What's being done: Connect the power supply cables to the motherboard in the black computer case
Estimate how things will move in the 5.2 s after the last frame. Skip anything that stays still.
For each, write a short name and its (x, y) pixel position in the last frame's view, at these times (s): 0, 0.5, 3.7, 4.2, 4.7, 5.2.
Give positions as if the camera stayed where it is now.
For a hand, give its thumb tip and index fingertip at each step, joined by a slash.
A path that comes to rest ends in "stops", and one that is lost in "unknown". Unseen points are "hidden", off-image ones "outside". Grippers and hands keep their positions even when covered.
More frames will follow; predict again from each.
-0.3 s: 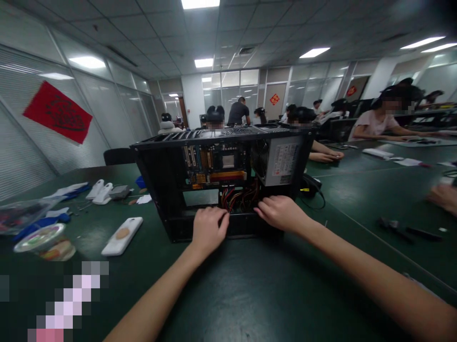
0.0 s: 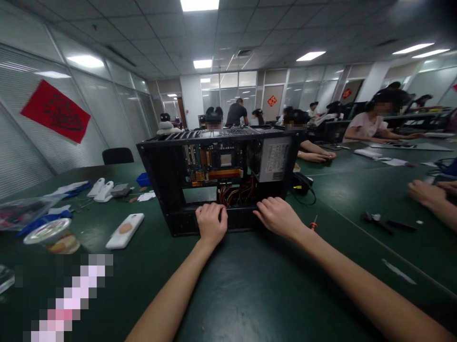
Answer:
black computer case: (224, 181) (219, 189) hidden hidden (218, 197) (229, 182)
left hand: (226, 211)/(225, 211) (210, 204)/(208, 215) unknown
right hand: (257, 211)/(263, 211) (252, 244)/(249, 234) unknown

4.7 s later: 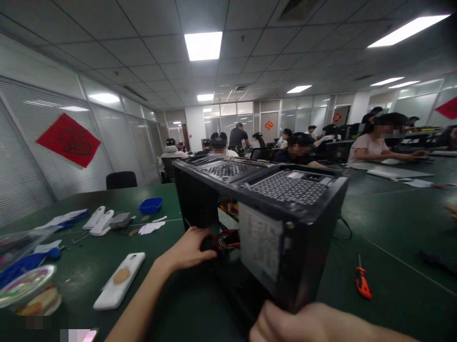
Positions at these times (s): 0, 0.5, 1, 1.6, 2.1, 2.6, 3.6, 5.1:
black computer case: (239, 233) (255, 215) (242, 204) (239, 205) stops
multicolored power cable bundle with connector: (228, 240) (228, 240) (228, 240) (228, 240) (228, 240) (230, 229) (241, 216) (248, 220)
left hand: (217, 255)/(214, 241) (227, 256)/(224, 250) (234, 248)/(227, 243) (230, 252)/(219, 250) (218, 258)/(215, 255) (228, 249)/(224, 242) (237, 224)/(237, 203) (245, 230)/(247, 209)

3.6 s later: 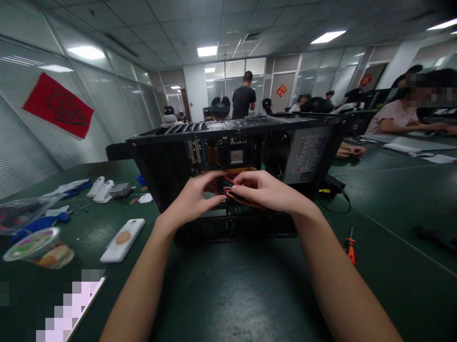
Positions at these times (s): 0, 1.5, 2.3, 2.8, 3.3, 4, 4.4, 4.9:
multicolored power cable bundle with connector: (231, 189) (240, 193) (235, 190) (239, 197) (238, 194) (238, 197) stops
left hand: (227, 197)/(229, 176) (236, 203)/(239, 182) (225, 185)/(226, 179) (228, 189)/(230, 186) (231, 189)/(234, 186) (231, 189)/(232, 186) (230, 189)/(231, 186) (229, 189)/(229, 189)
right hand: (229, 190)/(231, 194) (230, 197)/(233, 203) (239, 171)/(230, 176) (247, 183)/(242, 183) (244, 184)/(241, 184) (244, 187)/(241, 186) stops

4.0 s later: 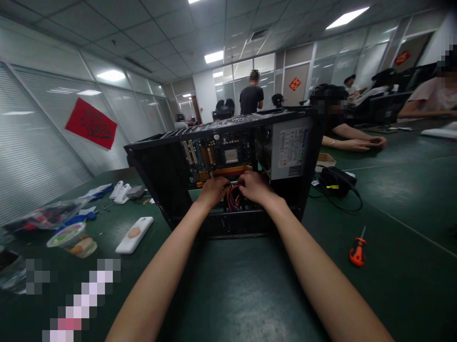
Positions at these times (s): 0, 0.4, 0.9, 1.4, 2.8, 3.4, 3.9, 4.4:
black computer case: (226, 173) (226, 173) (226, 173) (226, 173) (226, 173) (226, 173) (224, 182) (221, 195)
left hand: (229, 187)/(230, 185) (227, 188)/(229, 185) (227, 188)/(228, 189) (232, 189)/(230, 195) (229, 184)/(227, 188) (220, 186)/(221, 192) (207, 205)/(210, 215) (192, 183)/(196, 194)
right hand: (241, 185)/(238, 185) (239, 187)/(238, 186) (239, 187)/(237, 186) (241, 188)/(241, 185) (241, 186)/(238, 185) (247, 184)/(246, 186) (261, 209)/(272, 211) (212, 266)/(216, 247)

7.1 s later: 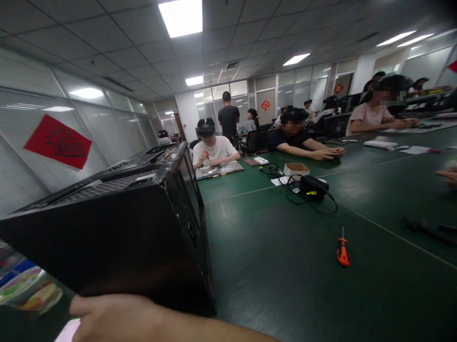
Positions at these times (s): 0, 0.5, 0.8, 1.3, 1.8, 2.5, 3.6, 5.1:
black computer case: (129, 233) (166, 220) (189, 212) (206, 191) (209, 190) (210, 191) (213, 193) (213, 193)

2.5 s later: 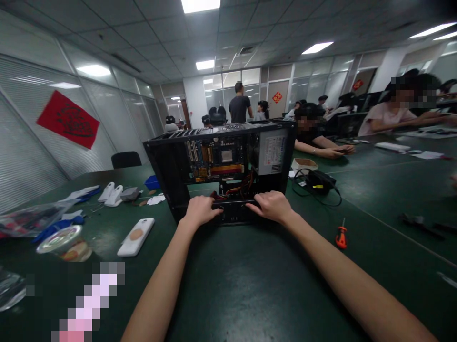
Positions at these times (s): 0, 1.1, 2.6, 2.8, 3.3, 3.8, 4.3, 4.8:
multicolored power cable bundle with connector: (226, 193) (225, 194) (240, 186) (239, 185) (231, 183) (227, 183) (233, 174) (232, 191)
left hand: (222, 209)/(212, 206) (223, 211)/(220, 197) (239, 190)/(240, 175) (237, 190)/(237, 169) (233, 194)/(232, 168) (229, 198)/(227, 172) (223, 177)/(223, 163) (224, 182)/(226, 176)
right hand: (248, 204)/(259, 203) (221, 197)/(227, 200) (233, 176)/(234, 190) (232, 174)/(231, 189) (227, 180)/(229, 192) (222, 190)/(224, 195) (223, 168)/(223, 173) (236, 181)/(223, 173)

